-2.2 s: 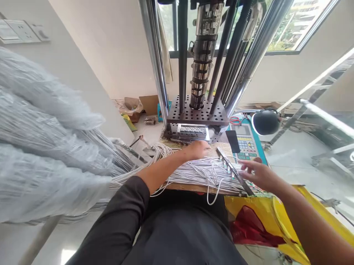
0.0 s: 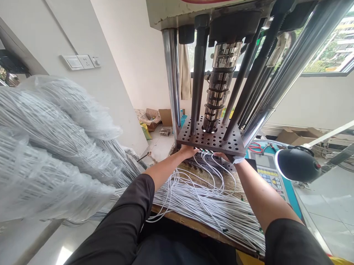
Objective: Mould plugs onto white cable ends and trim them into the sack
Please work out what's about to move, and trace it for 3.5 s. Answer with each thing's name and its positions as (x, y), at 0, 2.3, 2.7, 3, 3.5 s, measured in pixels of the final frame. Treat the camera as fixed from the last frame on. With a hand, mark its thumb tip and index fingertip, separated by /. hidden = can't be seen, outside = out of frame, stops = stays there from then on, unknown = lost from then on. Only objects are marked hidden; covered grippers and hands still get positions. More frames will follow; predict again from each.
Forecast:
bunch of white cables: (209, 162) (214, 171) (211, 168) (212, 167) (208, 166)
left hand: (199, 150)/(197, 142) (210, 156)/(211, 157) (204, 156)/(203, 155) (203, 152)/(203, 152) (199, 153)/(200, 152)

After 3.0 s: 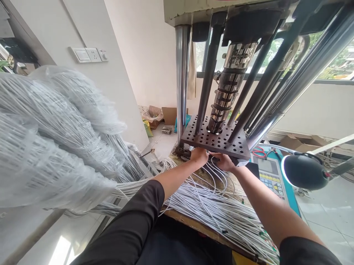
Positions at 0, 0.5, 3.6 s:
long metal mould bar: (211, 155) (207, 154) (201, 152)
bunch of white cables: (214, 169) (209, 166) (204, 165)
left hand: (206, 153)/(206, 153) (202, 153)/(203, 153) (197, 154)/(200, 154)
right hand: (218, 163)/(209, 154) (212, 152)/(208, 148) (204, 157)/(201, 152)

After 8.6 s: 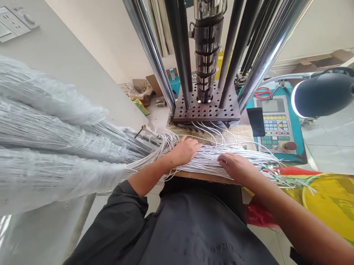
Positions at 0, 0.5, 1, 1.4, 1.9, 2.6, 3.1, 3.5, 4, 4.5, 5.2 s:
left hand: (197, 153)/(201, 147) (212, 160)/(213, 153) (163, 156)/(155, 142) (143, 157)/(141, 157) (162, 179)/(158, 154) (157, 166)/(161, 166) (173, 157)/(171, 151) (172, 157)/(171, 153) (164, 148)/(162, 149) (161, 143)/(161, 145) (167, 159)/(165, 148)

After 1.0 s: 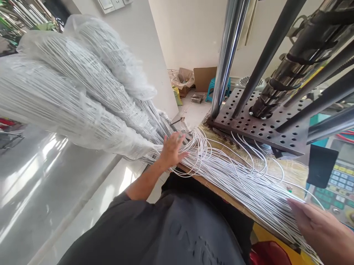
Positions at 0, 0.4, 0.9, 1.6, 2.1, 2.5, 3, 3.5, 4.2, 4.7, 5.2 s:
left hand: (189, 154)/(186, 137) (170, 146)/(166, 144) (179, 174)/(184, 149) (180, 160)/(184, 162) (199, 159)/(198, 152) (197, 159)/(197, 154) (193, 147)/(189, 146) (191, 141)/(190, 142) (193, 159)/(195, 147) (218, 190)/(221, 180) (218, 188)/(222, 182)
right hand: (291, 208)/(288, 205) (302, 212)/(296, 204) (286, 202)/(287, 184) (214, 158)/(212, 152) (203, 134)/(206, 133) (197, 130)/(196, 130) (193, 130)/(197, 132) unknown

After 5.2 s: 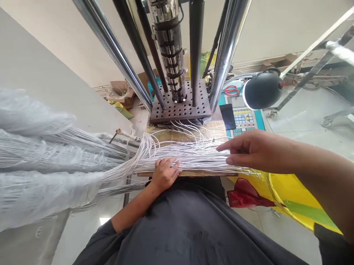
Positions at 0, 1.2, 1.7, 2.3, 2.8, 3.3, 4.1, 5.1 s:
bunch of white cables with green tips: hidden hidden hidden hidden (210, 151) (217, 147) (229, 162) (225, 167)
left hand: (179, 170)/(180, 163) (179, 171)/(180, 163) (205, 162)/(207, 157) (206, 156)/(206, 158) (205, 156)/(210, 149) (212, 151)/(209, 153) (243, 171)/(229, 173) (229, 168)/(223, 174)

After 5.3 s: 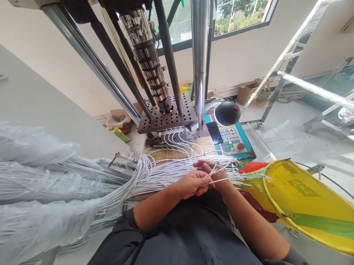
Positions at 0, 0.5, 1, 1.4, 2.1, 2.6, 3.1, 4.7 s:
bunch of white cables with green tips: (210, 177) (209, 182) (192, 172) (208, 191) (223, 185) (203, 179) (204, 180) (45, 176)
left hand: (212, 178)/(213, 186) (209, 184)/(208, 194) (195, 175)/(201, 177) (210, 198)/(212, 199) (207, 177)/(211, 180) (204, 179)/(206, 178) (201, 181)/(208, 179) (34, 157)/(43, 162)
right hand: (204, 163)/(200, 160) (206, 155)/(209, 147) (207, 171)/(206, 165) (232, 162)/(222, 161) (243, 175)/(229, 182) (203, 184)/(209, 196) (202, 181)/(204, 191) (186, 145)/(187, 146)

